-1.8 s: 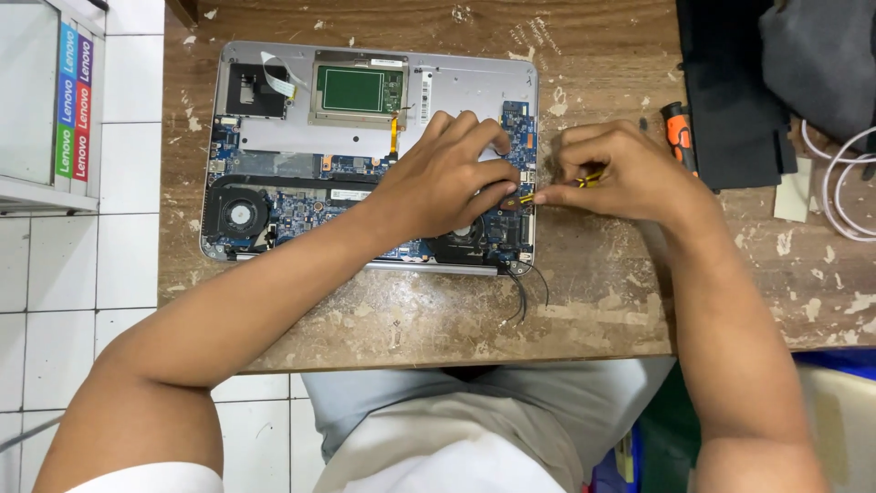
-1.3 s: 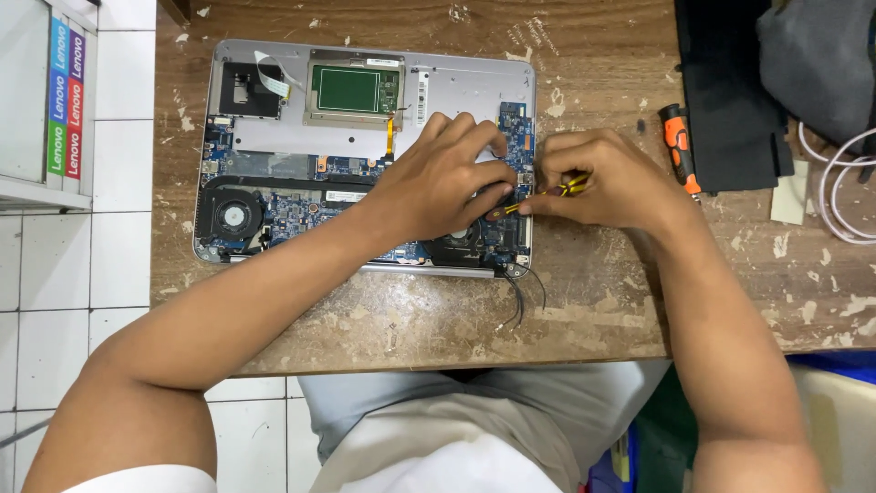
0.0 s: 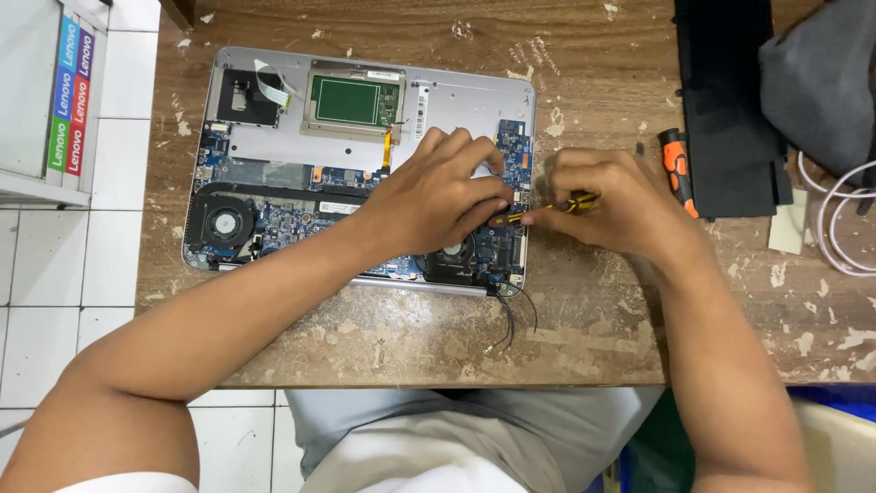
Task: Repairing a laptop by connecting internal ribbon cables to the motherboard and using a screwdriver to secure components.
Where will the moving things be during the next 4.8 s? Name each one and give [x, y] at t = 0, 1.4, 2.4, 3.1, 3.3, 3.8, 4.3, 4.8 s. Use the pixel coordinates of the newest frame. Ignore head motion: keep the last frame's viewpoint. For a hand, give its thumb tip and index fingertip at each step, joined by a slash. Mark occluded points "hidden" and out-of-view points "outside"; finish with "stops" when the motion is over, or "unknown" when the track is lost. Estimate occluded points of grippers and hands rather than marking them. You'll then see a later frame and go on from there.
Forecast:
yellow toothbrush: [567, 207] [567, 204] [572, 226] [558, 218] [557, 221] [588, 210] [598, 193] [585, 203]
left hand: [499, 201]/[497, 200] [475, 193]/[499, 194] [491, 191]/[496, 198] [490, 193]/[493, 201] [491, 194]/[492, 200] [499, 198]/[497, 200] [504, 215]/[499, 208] [489, 216]/[493, 203]
right hand: [534, 221]/[565, 216] [535, 215]/[568, 212] [548, 239]/[586, 235] [526, 233]/[561, 229] [525, 237]/[557, 233] [544, 220]/[581, 215] [555, 195]/[601, 192] [546, 207]/[575, 206]

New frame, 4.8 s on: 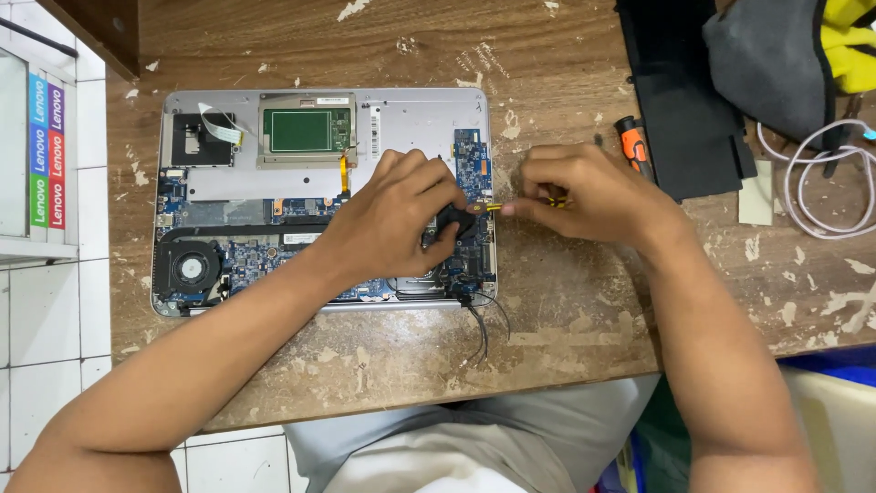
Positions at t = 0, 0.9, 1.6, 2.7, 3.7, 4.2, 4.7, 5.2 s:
opened silver laptop: [326, 199] [326, 199] [326, 199] [327, 216] stops
left hand: [455, 226]/[457, 213] [441, 227]/[452, 212] [459, 233]/[463, 212] [465, 263]/[464, 269] [438, 226]/[432, 230] [421, 192]/[431, 189] [407, 221]/[406, 219] [416, 234]/[414, 229]
right hand: [510, 211]/[537, 207] [519, 207]/[551, 215] [525, 201]/[553, 207] [520, 192]/[550, 191] [524, 212]/[553, 211] [504, 196]/[529, 190] [522, 193]/[540, 188] [523, 209]/[534, 204]

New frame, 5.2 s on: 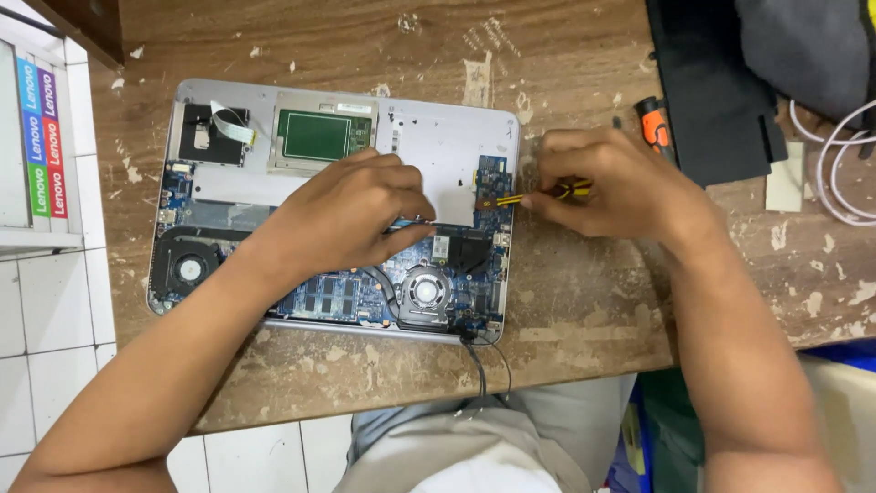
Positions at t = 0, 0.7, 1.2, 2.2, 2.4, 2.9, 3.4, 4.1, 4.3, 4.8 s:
yellow toothbrush: [561, 190] [556, 182] [530, 188] [540, 160] [508, 156] [469, 156] [455, 164] [437, 185] [452, 187] [442, 168]
opened silver laptop: [334, 212] [339, 207] [338, 210] [345, 171] [351, 179] stops
left hand: [426, 229]/[423, 224] [447, 229]/[449, 195] [409, 298]/[405, 215] [446, 285]/[426, 156] [404, 198]/[400, 182] [390, 197]/[395, 178] [386, 193]/[403, 175] [379, 189]/[405, 174] [378, 189]/[405, 173] [377, 189]/[414, 172]
right hand: [538, 200]/[551, 195] [533, 201]/[556, 202] [512, 201]/[544, 202] [517, 174]/[517, 165] [498, 171]/[491, 161] [469, 176]/[490, 177] [460, 180]/[481, 188] [451, 197]/[461, 210] [457, 201]/[469, 207] [452, 190]/[465, 208]

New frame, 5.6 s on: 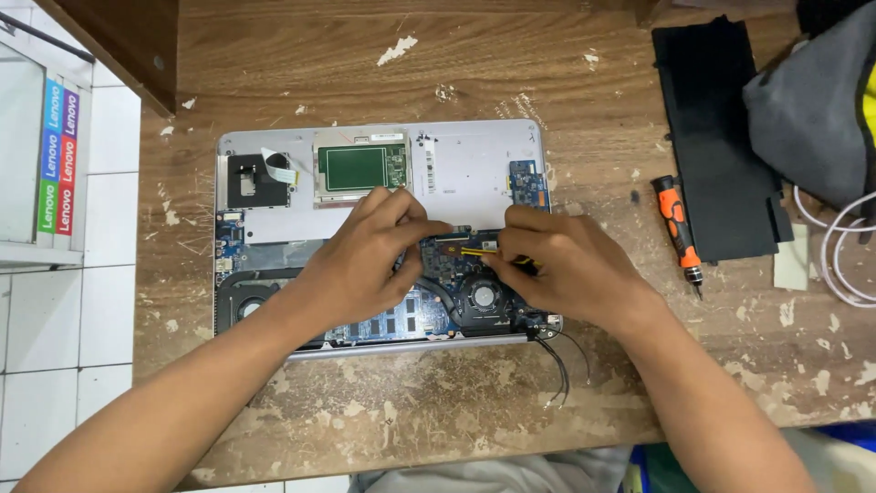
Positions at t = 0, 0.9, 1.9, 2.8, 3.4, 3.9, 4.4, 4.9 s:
yellow toothbrush: [517, 259] [580, 255] [567, 263] stops
blue-tipped ribbon cable: [456, 231] [456, 231] [456, 231] [449, 238] [445, 249] stops
left hand: [411, 253]/[440, 239] [421, 256]/[455, 238] [432, 258]/[454, 239] [423, 259]/[438, 241] [421, 270]/[437, 256] [420, 270]/[433, 258] [421, 272]/[433, 261] [426, 267]/[427, 250]
right hand: [500, 259]/[517, 275] [563, 221]/[556, 193] [512, 242]/[512, 225] [464, 247]/[463, 239] [465, 259]/[465, 254] [460, 260]/[464, 257] [463, 261]/[464, 258] [482, 240]/[473, 240]

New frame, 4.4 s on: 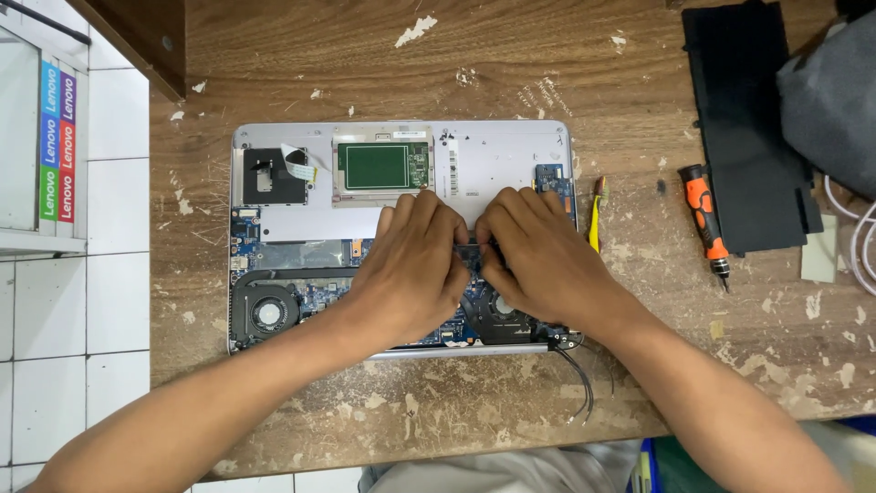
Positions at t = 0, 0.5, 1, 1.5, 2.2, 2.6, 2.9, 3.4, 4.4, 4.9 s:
yellow and gray cloth: [832, 112] [832, 112] [832, 112] [832, 112] [832, 112] [832, 112] [832, 112] [832, 112] [832, 112] [853, 85]
left hand: [445, 262]/[457, 251] [451, 257]/[452, 239] [448, 257]/[457, 243] [445, 263]/[459, 255] [444, 259]/[464, 246] [445, 255]/[464, 243] [440, 256]/[463, 238] [439, 263]/[464, 237] [460, 237]/[462, 238] [465, 242]/[467, 234]
right hand: [487, 251]/[488, 247] [508, 229]/[500, 230] [503, 233]/[496, 231] [501, 241]/[494, 236] [502, 241]/[496, 235] [502, 239]/[496, 234] [503, 242]/[495, 239] [486, 239]/[482, 233] [547, 215]/[549, 218] [790, 121]/[813, 134]

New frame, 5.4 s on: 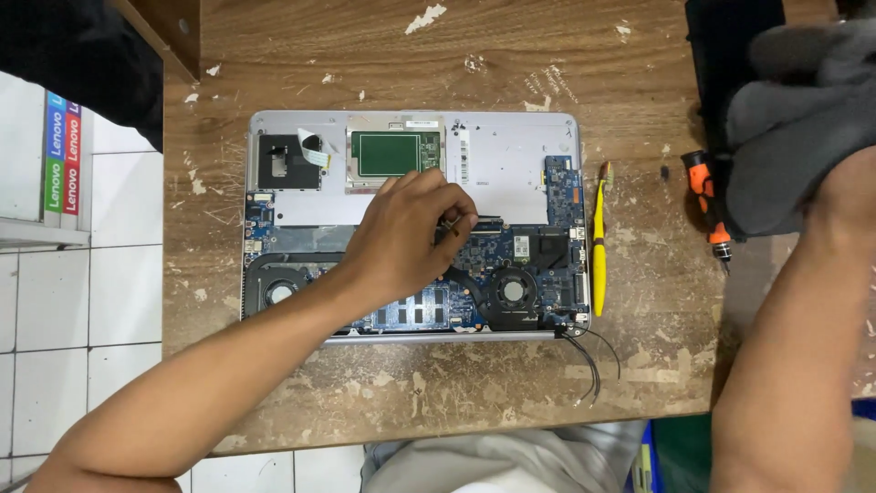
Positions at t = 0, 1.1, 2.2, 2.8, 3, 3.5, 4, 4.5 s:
yellow and gray cloth: [801, 126] [596, 146] [549, 138] [545, 117] [562, 126] [572, 147] [586, 151] [594, 154]
left hand: [467, 224]/[471, 221] [466, 220]/[462, 219] [463, 223]/[465, 194] [465, 222]/[471, 197] [464, 221]/[473, 200] [469, 222]/[471, 203] [464, 224]/[467, 190] [464, 224]/[468, 186]
right hand: [842, 35]/[853, 32] [502, 219]/[483, 215] [490, 194]/[476, 187] [547, 166]/[537, 162] [577, 126]/[580, 125] [499, 225]/[483, 220] [485, 215]/[476, 212] [480, 203]/[481, 206]

